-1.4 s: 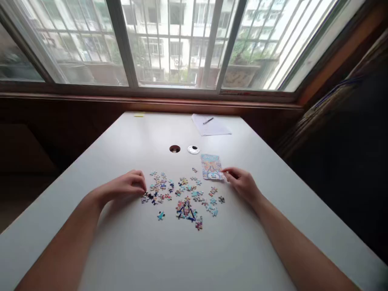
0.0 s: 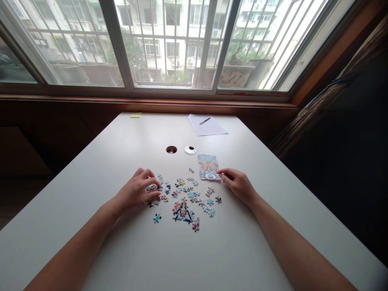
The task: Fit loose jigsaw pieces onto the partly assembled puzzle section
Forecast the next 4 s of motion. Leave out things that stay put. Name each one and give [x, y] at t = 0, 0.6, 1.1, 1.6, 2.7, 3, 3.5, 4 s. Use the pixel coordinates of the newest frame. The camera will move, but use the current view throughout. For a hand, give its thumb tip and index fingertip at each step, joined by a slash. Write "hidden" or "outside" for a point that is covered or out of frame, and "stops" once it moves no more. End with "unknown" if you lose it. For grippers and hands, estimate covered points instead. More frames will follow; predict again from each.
left hand: [159, 193]/[159, 188] [159, 190]/[158, 187] [160, 190]/[162, 188] [156, 185]/[159, 184] [158, 188]/[158, 190] stops
right hand: [222, 176]/[218, 175] [222, 177]/[217, 176] [222, 177]/[217, 176] [222, 178]/[217, 177] [222, 178]/[217, 176] [221, 178]/[217, 176] [222, 177]/[218, 176] [230, 171]/[226, 170]

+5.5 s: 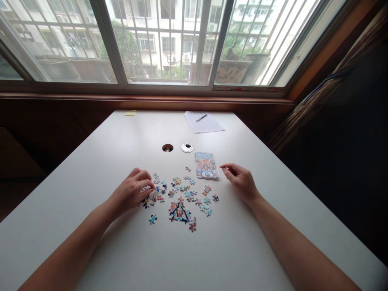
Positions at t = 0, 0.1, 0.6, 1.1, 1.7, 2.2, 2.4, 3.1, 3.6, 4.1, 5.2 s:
dark blue and multicolored jigsaw piece: hidden hidden hidden hidden hidden hidden [158, 196] [164, 202] stops
left hand: [153, 189]/[154, 190] [153, 189]/[153, 190] [154, 189]/[154, 190] [154, 190]/[154, 191] [154, 190]/[155, 191] [156, 191]/[155, 193] [156, 194]/[156, 195] [160, 200]/[161, 202] [160, 201]/[162, 203] stops

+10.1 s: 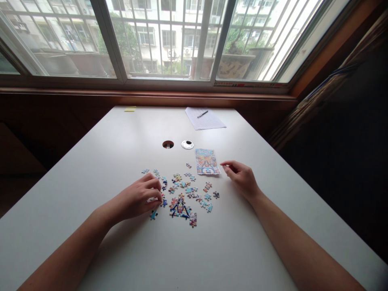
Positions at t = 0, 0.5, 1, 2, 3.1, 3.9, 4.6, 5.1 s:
left hand: [160, 201]/[161, 203] [159, 201]/[161, 204] [157, 200]/[159, 203] [158, 203]/[164, 204] [158, 204]/[165, 206] [157, 206]/[162, 206] [157, 207]/[161, 207] [151, 184]/[157, 182]

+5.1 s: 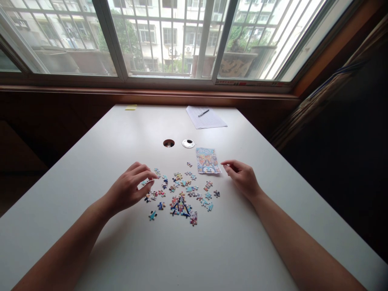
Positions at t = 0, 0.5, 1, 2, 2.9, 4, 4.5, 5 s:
left hand: [152, 182]/[157, 181] [147, 174]/[149, 175] [152, 179]/[151, 181] [158, 205]/[166, 205] [158, 205]/[161, 202] [161, 208]/[163, 206] [162, 208]/[163, 205] [164, 210]/[163, 205]

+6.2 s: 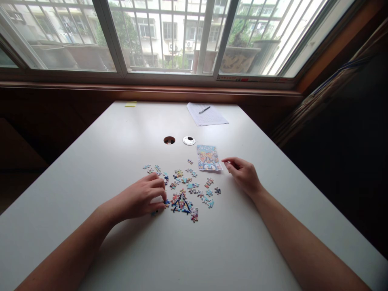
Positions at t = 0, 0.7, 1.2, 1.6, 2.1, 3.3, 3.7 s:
left hand: [165, 205]/[166, 203] [167, 208]/[166, 205] [165, 206]/[165, 204] [163, 205]/[163, 202] [161, 199]/[163, 196] [140, 167]/[140, 168] [141, 168]/[140, 171]

